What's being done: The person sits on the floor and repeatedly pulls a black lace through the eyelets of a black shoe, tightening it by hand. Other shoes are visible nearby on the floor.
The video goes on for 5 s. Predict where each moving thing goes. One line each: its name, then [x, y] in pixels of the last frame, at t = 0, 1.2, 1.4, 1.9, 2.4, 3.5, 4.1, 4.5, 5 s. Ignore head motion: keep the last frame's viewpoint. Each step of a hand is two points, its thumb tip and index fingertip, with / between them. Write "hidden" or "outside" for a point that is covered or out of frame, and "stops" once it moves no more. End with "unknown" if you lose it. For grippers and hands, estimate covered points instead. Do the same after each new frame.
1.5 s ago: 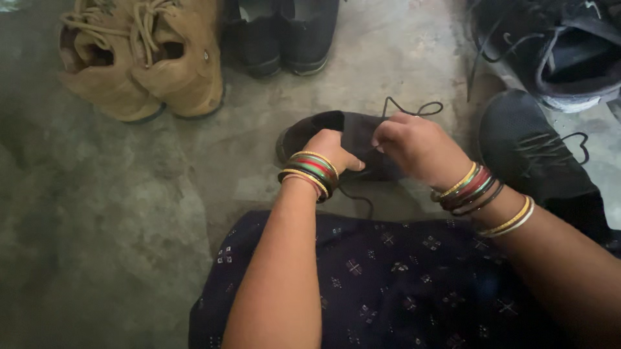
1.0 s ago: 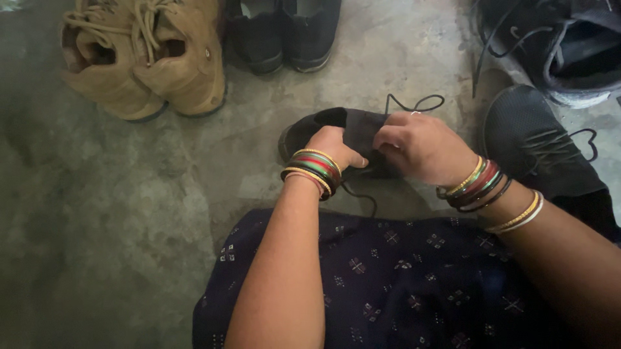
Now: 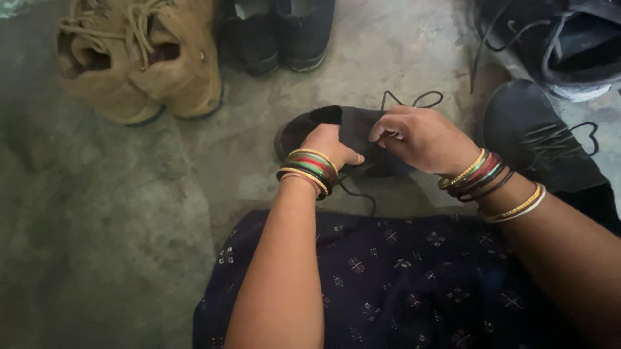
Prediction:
black lace-up shoe: [356, 138] [357, 134] [357, 134] [352, 139] [354, 140] [355, 137] [354, 124] [354, 133] [359, 130]
black shoelace: [384, 107] [376, 112] [375, 111] [378, 103] [387, 103] [384, 105] [388, 98] [386, 102] [375, 124]
left hand: [359, 160]/[341, 135] [354, 156]/[342, 141] [353, 156]/[341, 140] [350, 160]/[344, 136] [354, 161]/[343, 131] [352, 155]/[341, 123] [351, 127]/[338, 102] [313, 85]/[312, 85] [253, 59]/[278, 62]
right hand: [382, 142]/[377, 137] [367, 145]/[362, 139] [366, 145]/[360, 139] [369, 142]/[366, 139] [378, 143]/[373, 139] [374, 150]/[368, 144] [373, 135]/[367, 124] [374, 131]/[371, 119] [384, 109]/[381, 101]

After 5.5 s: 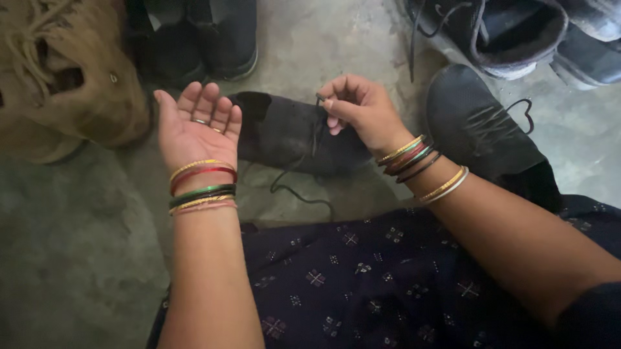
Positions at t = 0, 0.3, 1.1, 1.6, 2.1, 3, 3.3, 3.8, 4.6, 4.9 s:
black shoelace: [317, 121] [315, 128] [268, 127] [303, 223] [309, 239] [294, 154] stops
left hand: [154, 91]/[196, 88] [143, 101]/[194, 88] [25, 182]/[74, 107] outside outside [7, 275]/outside [21, 214]/outside [47, 175]/[96, 161] [167, 123]/[178, 130] [244, 133]/[237, 128]
right hand: [328, 102]/[323, 95] [327, 104]/[322, 96] [256, 115]/[252, 112] [181, 158]/[177, 148] [177, 183]/[169, 183] [217, 132]/[211, 65] [249, 126]/[243, 67] [302, 115]/[297, 78] [314, 149]/[304, 112] [307, 151]/[295, 119]

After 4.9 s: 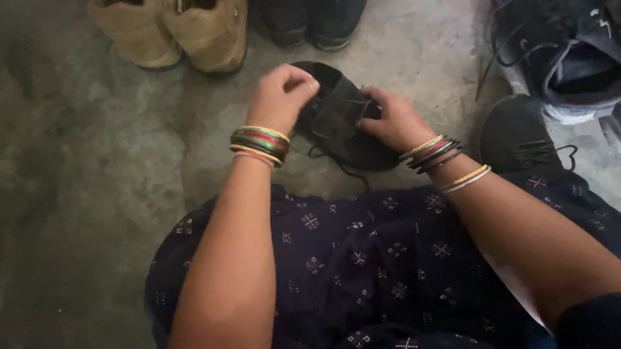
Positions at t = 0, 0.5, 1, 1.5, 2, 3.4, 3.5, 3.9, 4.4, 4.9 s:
black lace-up shoe: [344, 116] [339, 116] [335, 120] [337, 121] [334, 120] [328, 118] [329, 118] [326, 122] stops
black shoelace: [351, 111] [351, 111] [353, 100] [369, 85] [356, 108] [357, 82] [360, 82] [357, 85] [351, 84] [344, 84]
left hand: [315, 84]/[309, 78] [328, 132]/[317, 100] [326, 131]/[315, 111] [326, 101]/[313, 120] [330, 135]/[325, 121] [333, 135]/[324, 120] [333, 137]/[319, 119] [331, 141]/[326, 130] [329, 137]/[326, 125] [334, 134]/[326, 130]
right hand: [361, 126]/[360, 92] [358, 124]/[357, 90] [362, 98]/[351, 80] [436, 39]/[434, 21] [369, 99]/[364, 93] [343, 124]/[342, 124] [344, 123]/[342, 121] [344, 129]/[341, 126] [343, 130]/[340, 127] [344, 128]/[341, 120]

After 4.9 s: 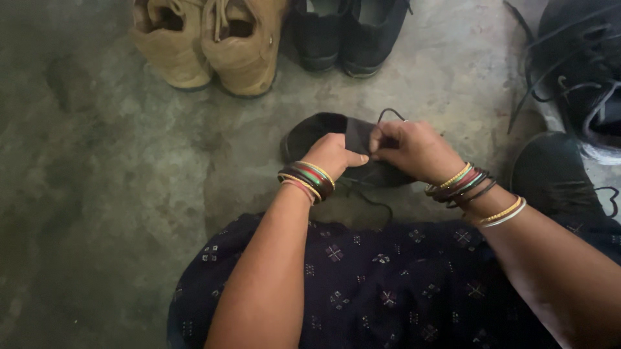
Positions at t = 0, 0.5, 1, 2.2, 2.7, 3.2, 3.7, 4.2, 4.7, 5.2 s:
black lace-up shoe: [357, 147] [357, 153] [358, 156] [359, 149] [358, 148] [359, 151] [356, 151] [348, 136] [349, 133] [299, 93]
black shoelace: [384, 114] [379, 116] [389, 125] [395, 122] [384, 120] [390, 119] [389, 122] [367, 114] [366, 109] [376, 110]
left hand: [366, 159]/[358, 153] [366, 162]/[355, 156] [366, 168]/[348, 160] [370, 161]/[350, 154] [367, 161]/[348, 153] [369, 161]/[359, 157] [371, 158]/[343, 155] [342, 128]/[333, 147] [339, 129]/[330, 149] [272, 101]/[262, 104]
right hand: [378, 154]/[376, 146] [383, 150]/[383, 148] [380, 163]/[379, 154] [377, 157]/[374, 148] [379, 159]/[378, 153] [385, 162]/[382, 157] [379, 164]/[376, 157] [365, 158]/[368, 137] [373, 156]/[368, 146] [457, 77]/[455, 83]

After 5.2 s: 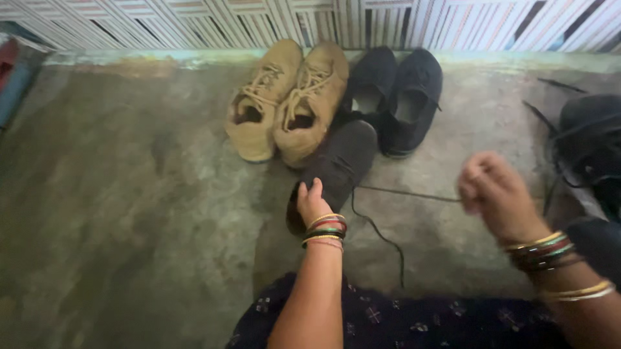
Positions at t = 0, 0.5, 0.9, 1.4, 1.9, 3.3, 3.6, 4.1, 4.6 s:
black lace-up shoe: [337, 172] [345, 163] [373, 169] [379, 176] [371, 189] [386, 212] [384, 220] [389, 221] [393, 216]
black shoelace: [403, 193] [409, 180] [400, 192] [427, 201] [444, 209] [465, 213] [416, 240] [420, 238] [414, 227]
left hand: [315, 178]/[305, 179] [320, 171]/[310, 172] [345, 177]/[336, 175] [355, 180]/[342, 196] [353, 183]/[339, 195] [370, 201]/[374, 197] [375, 197]/[378, 208] [380, 202]/[383, 207] [381, 199]/[386, 203]
right hand: [473, 169]/[472, 172] [491, 162]/[504, 156] [411, 197]/[410, 194] [456, 176]/[445, 185] [543, 145]/[528, 147] [510, 169]/[496, 168] [422, 203]/[410, 195] [408, 208]/[408, 208] [408, 211]/[414, 208]

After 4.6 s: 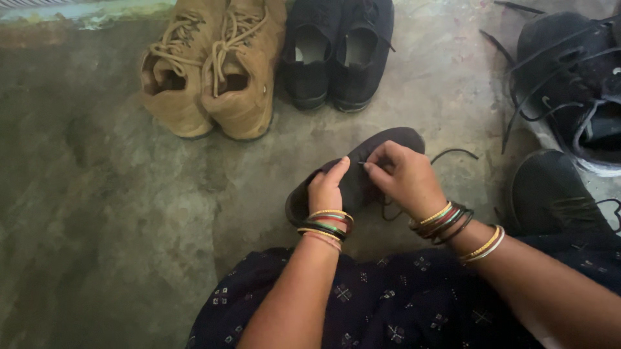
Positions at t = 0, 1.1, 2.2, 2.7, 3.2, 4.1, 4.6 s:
black lace-up shoe: [356, 174] [360, 179] [361, 175] [360, 176] [357, 174] [354, 172] [355, 201]
black shoelace: [378, 184] [372, 178] [374, 184] [378, 189] [382, 196] [374, 199] [380, 175]
left hand: [342, 158]/[348, 161] [352, 167]/[351, 194] [355, 167]/[357, 189] [362, 170]/[351, 199] [367, 173]/[354, 198] [364, 173]/[348, 186] [351, 207]/[338, 194]
right hand: [370, 168]/[376, 163] [367, 174]/[373, 174] [369, 171]/[373, 172] [375, 169]/[379, 162] [379, 171]/[375, 151] [375, 174]/[371, 165] [423, 125]/[422, 131]

